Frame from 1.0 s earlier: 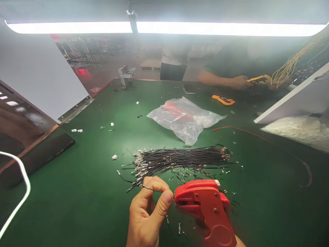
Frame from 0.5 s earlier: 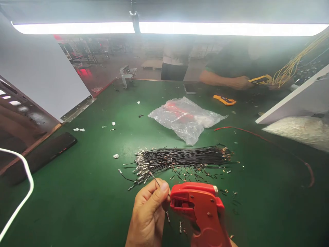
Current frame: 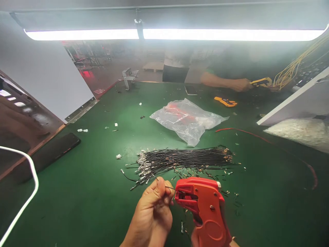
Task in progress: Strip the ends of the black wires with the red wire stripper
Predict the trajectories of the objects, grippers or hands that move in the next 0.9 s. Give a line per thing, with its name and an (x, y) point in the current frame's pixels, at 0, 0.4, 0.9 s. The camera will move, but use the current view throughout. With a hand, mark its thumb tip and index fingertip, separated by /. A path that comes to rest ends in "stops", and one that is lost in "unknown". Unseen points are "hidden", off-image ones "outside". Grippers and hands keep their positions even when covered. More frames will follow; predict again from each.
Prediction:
left hand: (165, 178)/(164, 191) (165, 177)/(167, 191) (168, 181)/(171, 195)

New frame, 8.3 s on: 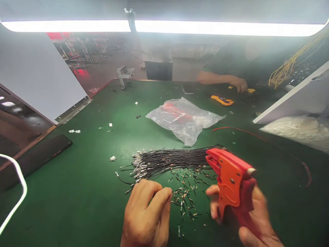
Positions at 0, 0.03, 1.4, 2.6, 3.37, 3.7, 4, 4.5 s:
red wire stripper: (230, 184) (230, 184) (201, 180) (201, 180) (229, 160) (213, 170) (203, 176) (225, 180)
black wire: hidden hidden hidden hidden hidden (172, 168) (170, 171) (186, 192)
left hand: (163, 194)/(172, 195) (163, 195)/(173, 197) (189, 217)/(187, 239) (184, 212)/(193, 224) (161, 169)/(170, 165) (163, 176)/(170, 172) (161, 179)/(166, 177) unknown

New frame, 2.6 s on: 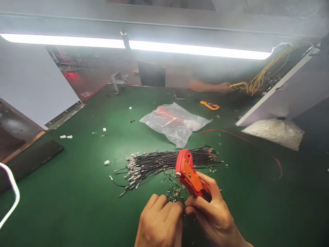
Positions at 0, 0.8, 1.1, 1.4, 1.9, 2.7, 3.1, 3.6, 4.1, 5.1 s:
red wire stripper: (190, 178) (210, 157) (198, 166) (189, 172) (208, 175) (202, 171) (205, 191) (199, 189) (196, 188) (197, 186)
black wire: hidden hidden (163, 167) (161, 170) (176, 188) (163, 172) hidden hidden hidden hidden
left hand: (174, 207)/(182, 217) (153, 167)/(161, 164) (155, 174)/(161, 171) (153, 178)/(158, 175) unknown
right hand: (189, 204)/(182, 207) (222, 191)/(225, 177) (219, 205)/(192, 173) (213, 209)/(181, 190) (198, 193)/(187, 184) (203, 218)/(188, 189) (198, 227)/(179, 202) (192, 228)/(176, 210) (192, 221)/(180, 215) (193, 207)/(192, 225)

